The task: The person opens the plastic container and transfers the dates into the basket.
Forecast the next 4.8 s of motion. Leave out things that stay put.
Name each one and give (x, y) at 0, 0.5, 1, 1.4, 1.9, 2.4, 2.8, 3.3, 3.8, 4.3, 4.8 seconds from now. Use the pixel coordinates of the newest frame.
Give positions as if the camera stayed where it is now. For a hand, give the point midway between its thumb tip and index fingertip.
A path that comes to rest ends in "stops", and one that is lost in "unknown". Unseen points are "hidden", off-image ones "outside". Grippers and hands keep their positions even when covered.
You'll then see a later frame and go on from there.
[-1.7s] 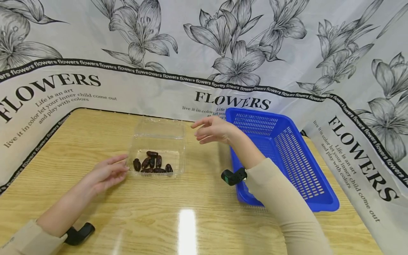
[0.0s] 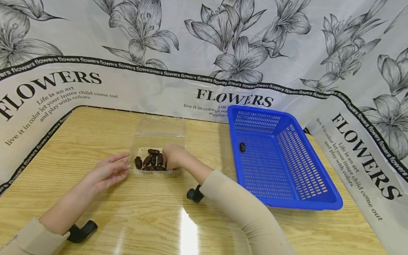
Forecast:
dark brown date: (166, 162) (162, 159) (161, 159) (160, 154) (170, 138) (194, 129) (214, 126) (238, 119) (253, 124) (254, 136) (254, 146)
right hand: (178, 161) (174, 164) (170, 163) (167, 155) (177, 138) (201, 127) (220, 124) (244, 119) (258, 123) (260, 135) (259, 144)

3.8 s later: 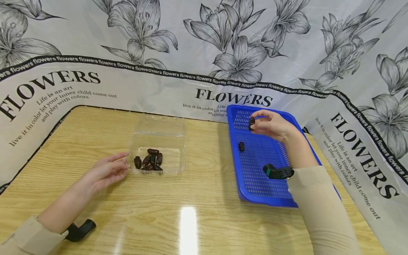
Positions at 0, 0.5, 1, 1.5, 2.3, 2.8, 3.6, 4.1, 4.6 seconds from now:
dark brown date: (252, 124) (253, 135) (253, 146) (252, 147) (249, 147) stops
right hand: (257, 123) (259, 134) (258, 144) (258, 146) (256, 141) (246, 124) (204, 126) (181, 140) (167, 154)

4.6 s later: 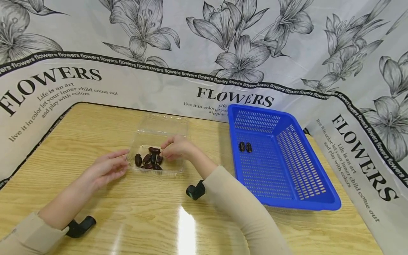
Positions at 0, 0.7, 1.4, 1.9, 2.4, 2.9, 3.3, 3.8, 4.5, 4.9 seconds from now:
dark brown date: (159, 159) (161, 157) (160, 149) (175, 129) (207, 119) (233, 117) (244, 114) (254, 121) (255, 137) (254, 145)
right hand: (168, 152) (167, 158) (167, 147) (183, 127) (214, 115) (240, 114) (252, 112) (261, 118) (261, 135) (259, 142)

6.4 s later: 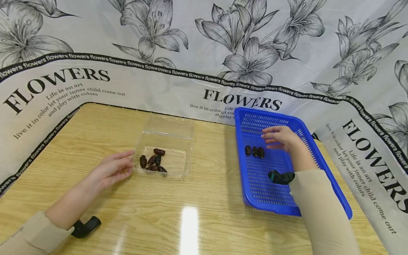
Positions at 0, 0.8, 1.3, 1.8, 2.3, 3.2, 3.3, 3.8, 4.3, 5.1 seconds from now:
dark brown date: (159, 152) (159, 152) (159, 152) (159, 152) (158, 151) (158, 153) (159, 152) (158, 148) (160, 142) (179, 127)
right hand: (268, 134) (228, 117) (193, 128) (169, 144) (162, 149) (166, 151) (167, 150) (165, 148) (166, 140) (186, 126)

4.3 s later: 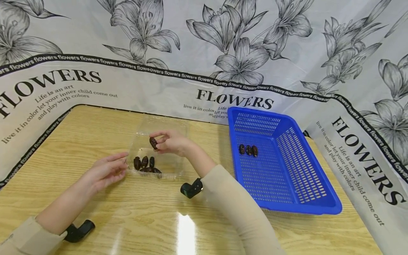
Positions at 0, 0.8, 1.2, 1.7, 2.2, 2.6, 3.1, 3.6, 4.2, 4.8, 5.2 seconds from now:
dark brown date: (154, 143) (173, 128) (186, 125) (200, 122) (213, 119) (226, 119) (243, 121) (256, 127) (262, 139) (264, 149) (262, 151)
right hand: (160, 141) (179, 126) (193, 123) (208, 120) (221, 117) (231, 117) (250, 119) (262, 125) (266, 135) (268, 147) (266, 148)

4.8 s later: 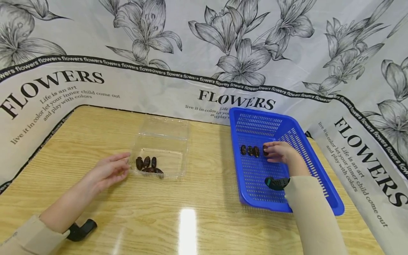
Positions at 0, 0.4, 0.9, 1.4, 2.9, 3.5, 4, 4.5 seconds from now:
right hand: (269, 147) (268, 149) (266, 150) (268, 148) (217, 120) (185, 134) (168, 149) (161, 157)

